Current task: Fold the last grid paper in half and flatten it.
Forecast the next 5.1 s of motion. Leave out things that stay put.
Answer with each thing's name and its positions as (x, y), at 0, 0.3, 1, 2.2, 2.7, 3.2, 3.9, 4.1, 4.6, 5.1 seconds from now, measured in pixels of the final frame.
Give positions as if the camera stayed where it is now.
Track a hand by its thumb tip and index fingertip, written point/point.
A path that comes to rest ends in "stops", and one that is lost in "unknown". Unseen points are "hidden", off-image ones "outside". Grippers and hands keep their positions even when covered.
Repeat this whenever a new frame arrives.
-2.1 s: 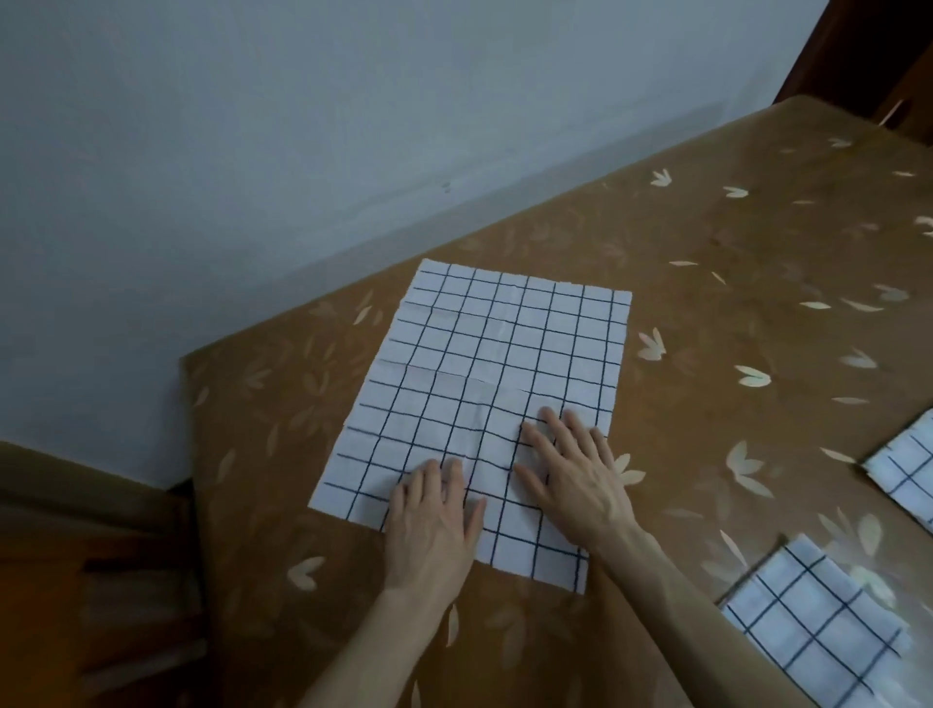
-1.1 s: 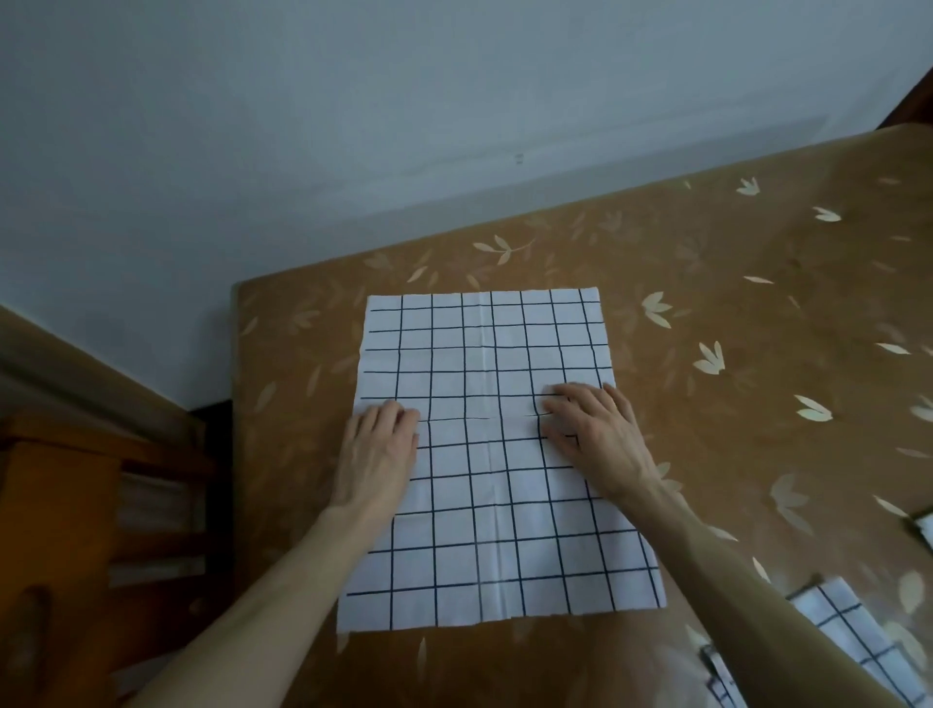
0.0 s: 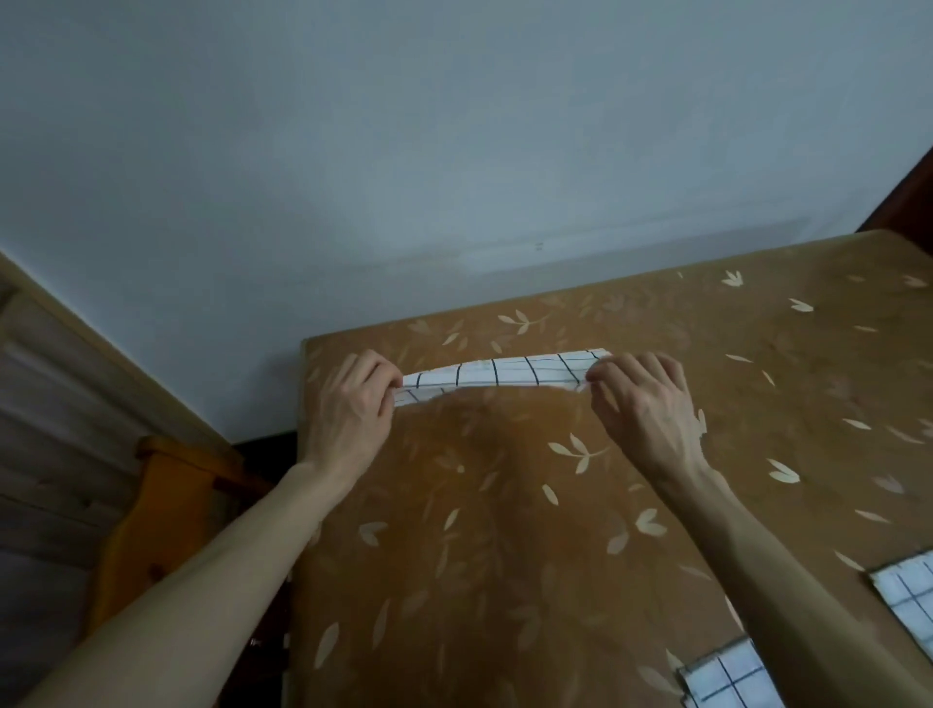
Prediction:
white grid cloth: (496, 372) (490, 444) (486, 495) (490, 493) (491, 492) (490, 493) (442, 481) (436, 473) (427, 498) (426, 491)
left hand: (383, 392)/(394, 389) (393, 508)/(409, 505) (448, 543)/(450, 509) (481, 551)/(453, 491) (504, 536)/(485, 482) (505, 539)/(490, 491) (482, 537)/(476, 496) (401, 519)/(406, 502) (373, 516)/(377, 505) (439, 553)/(442, 522)
right hand: (602, 387)/(599, 378) (603, 498)/(596, 492) (502, 539)/(509, 496) (550, 529)/(580, 478) (587, 516)/(617, 489) (591, 521)/(620, 523) (469, 506)/(465, 480) (425, 521)/(421, 492) (371, 562)/(380, 511) (469, 526)/(466, 491)

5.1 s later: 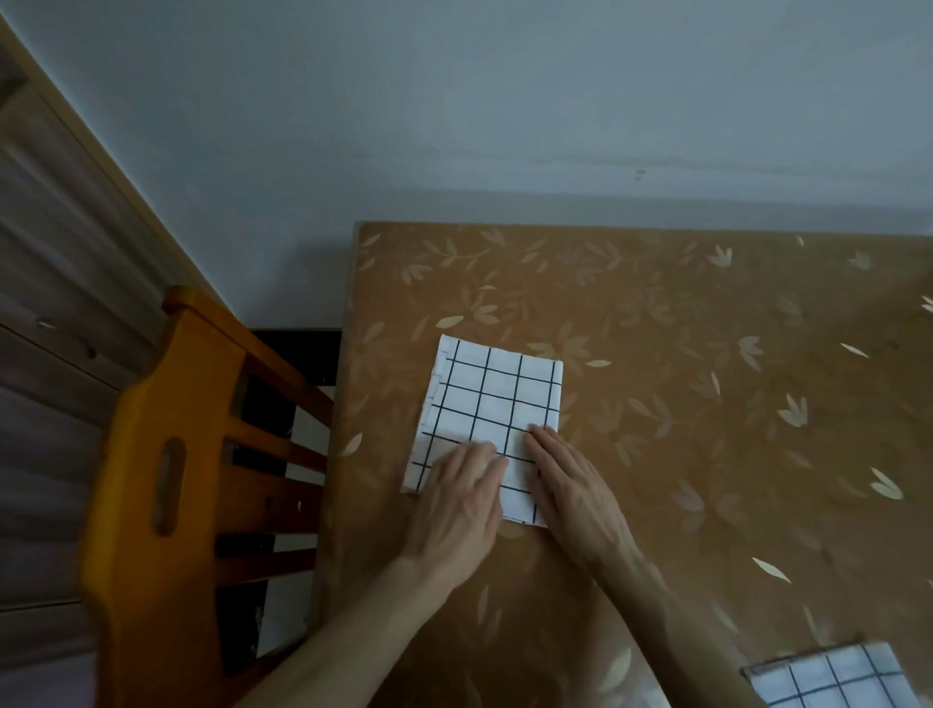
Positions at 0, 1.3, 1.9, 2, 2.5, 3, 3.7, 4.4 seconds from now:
white grid cloth: (488, 423) (486, 429) (492, 428) (491, 431) (491, 431) (492, 431) (492, 448) (508, 435)
left hand: (496, 494)/(504, 462) (546, 555)/(550, 489) (478, 462)/(491, 426) (465, 442)/(471, 401) (467, 435)/(470, 399) (453, 426)/(426, 391) (451, 436)/(436, 419) (445, 412)/(451, 391)
right hand: (533, 472)/(532, 433) (558, 405)/(554, 373) (524, 449)/(532, 402) (518, 457)/(529, 407) (519, 449)/(526, 406) (550, 431)/(572, 409) (555, 427)/(565, 431) (576, 409)/(585, 392)

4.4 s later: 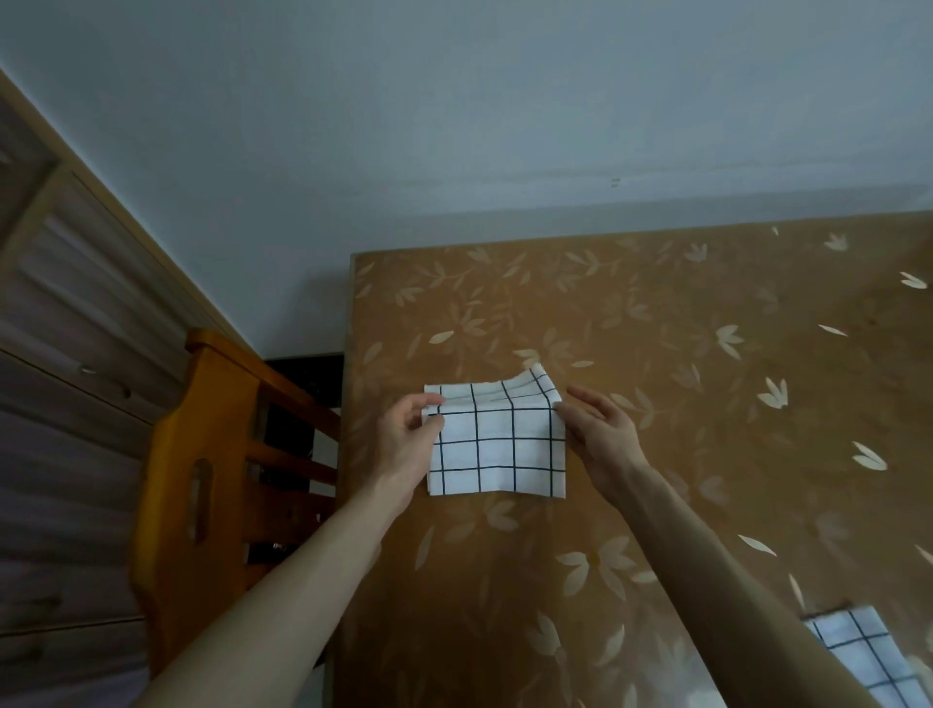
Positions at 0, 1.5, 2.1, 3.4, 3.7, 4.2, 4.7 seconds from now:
white grid cloth: (496, 435) (489, 442) (494, 438) (498, 440) (498, 441) (500, 449) (519, 493)
left hand: (436, 419)/(441, 399) (473, 455)/(471, 424) (484, 461)/(475, 420) (487, 455)/(469, 401) (473, 448)/(429, 421) (461, 476)/(432, 452) (460, 497)/(467, 497)
right hand: (555, 407)/(565, 391) (503, 468)/(511, 425) (500, 469)/(509, 424) (522, 457)/(544, 410) (538, 456)/(582, 423) (549, 479)/(565, 469) (584, 496)/(583, 514)

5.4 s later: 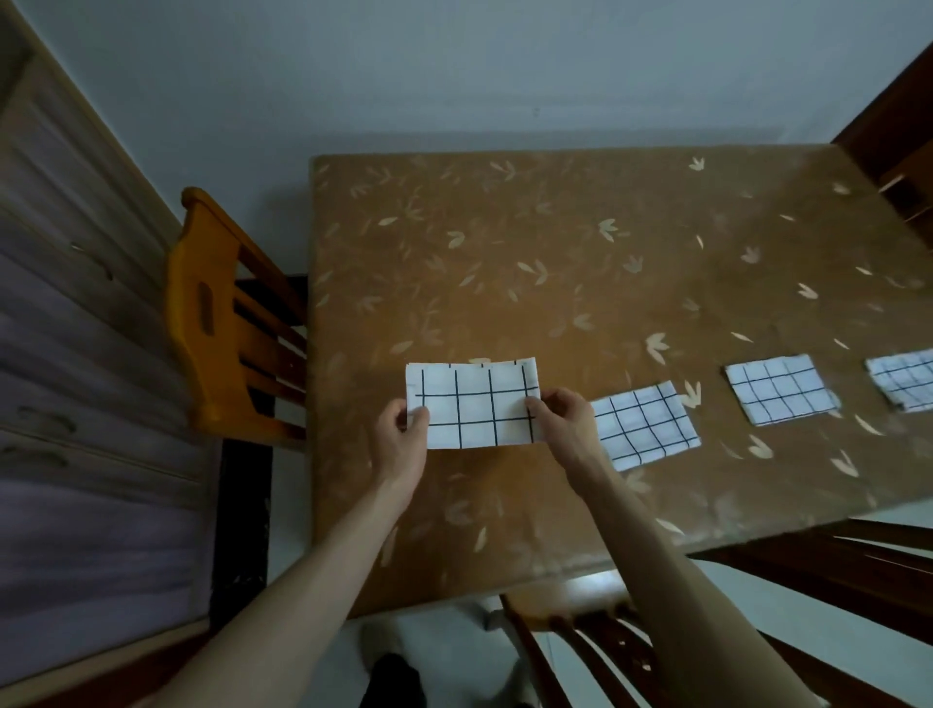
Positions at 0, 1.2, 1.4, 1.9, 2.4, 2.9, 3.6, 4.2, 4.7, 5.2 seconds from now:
white grid cloth: (472, 404) (498, 454) (494, 453) (497, 450) (500, 454) (509, 456) stops
left hand: (422, 410)/(429, 414) (484, 476)/(465, 445) (484, 479)/(464, 446) (488, 480)/(468, 446) (477, 452)/(464, 419) (484, 457)/(468, 425) (707, 531)/(660, 492) (658, 478)/(638, 439) (642, 497)/(621, 471) (621, 467)/(618, 422)
right hand: (532, 398)/(530, 407) (523, 475)/(520, 431) (511, 476)/(512, 430) (515, 478)/(516, 431) (518, 445)/(519, 411) (563, 438)/(561, 408) (790, 520)/(726, 465) (708, 458)/(675, 417) (683, 459)/(662, 424) (665, 453)/(655, 414)

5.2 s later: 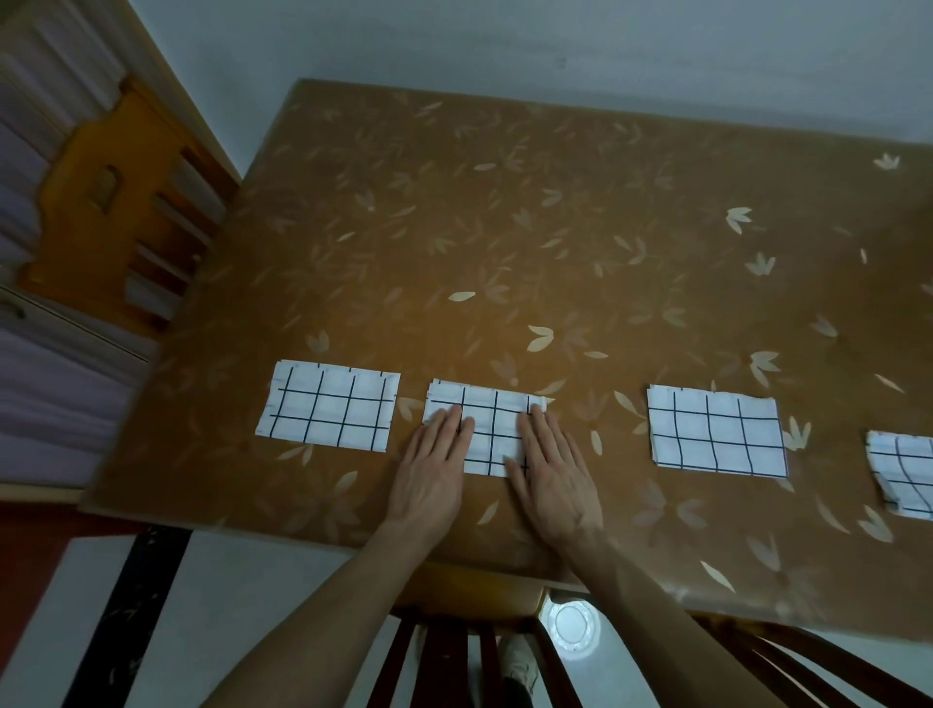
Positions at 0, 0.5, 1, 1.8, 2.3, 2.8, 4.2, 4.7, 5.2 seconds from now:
white grid cloth: (716, 431) (716, 431) (716, 431) (717, 429) (696, 427) (677, 437) (658, 442) stops
left hand: (457, 458)/(467, 407) (460, 460)/(465, 403) (504, 457)/(499, 419) (713, 474)/(681, 436) (726, 463)/(711, 426) (700, 480)/(684, 442) (663, 484)/(652, 441) (719, 478)/(688, 435) outside
right hand: (511, 457)/(527, 413) (514, 451)/(533, 408) (562, 448)/(586, 402) (801, 481)/(796, 433) (775, 450)/(775, 409) (744, 472)/(749, 430) (722, 471)/(721, 435) (794, 475)/(801, 428) outside

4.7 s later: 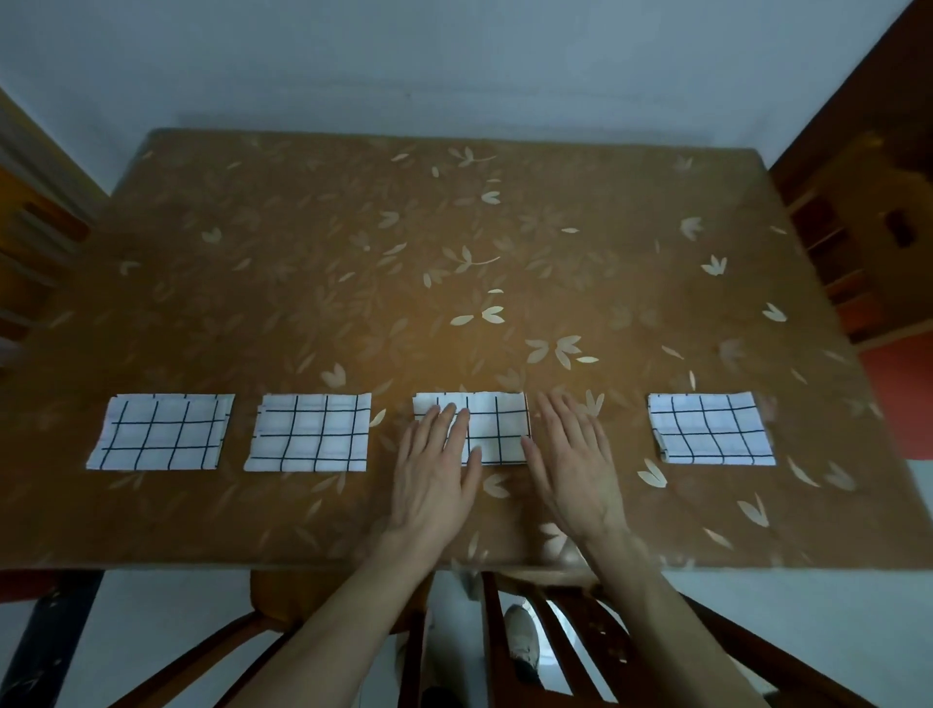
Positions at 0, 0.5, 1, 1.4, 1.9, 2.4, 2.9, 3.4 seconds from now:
white grid cloth: (710, 428) (710, 428) (710, 428) (709, 427) (658, 421) (612, 424) (621, 430) (621, 427)
left hand: (474, 448)/(462, 416) (629, 440)/(605, 401) (743, 447)/(707, 418) (739, 472)/(702, 436) (680, 467)/(651, 444) (626, 480)/(602, 444) (632, 479)/(610, 452) (633, 469)/(616, 430)
right hand: (532, 437)/(544, 398) (736, 430)/(742, 383) (802, 440)/(780, 403) (778, 447)/(755, 408) (708, 448)/(703, 410) (656, 455)/(649, 426) (662, 459)/(662, 428) (652, 443)/(657, 410)

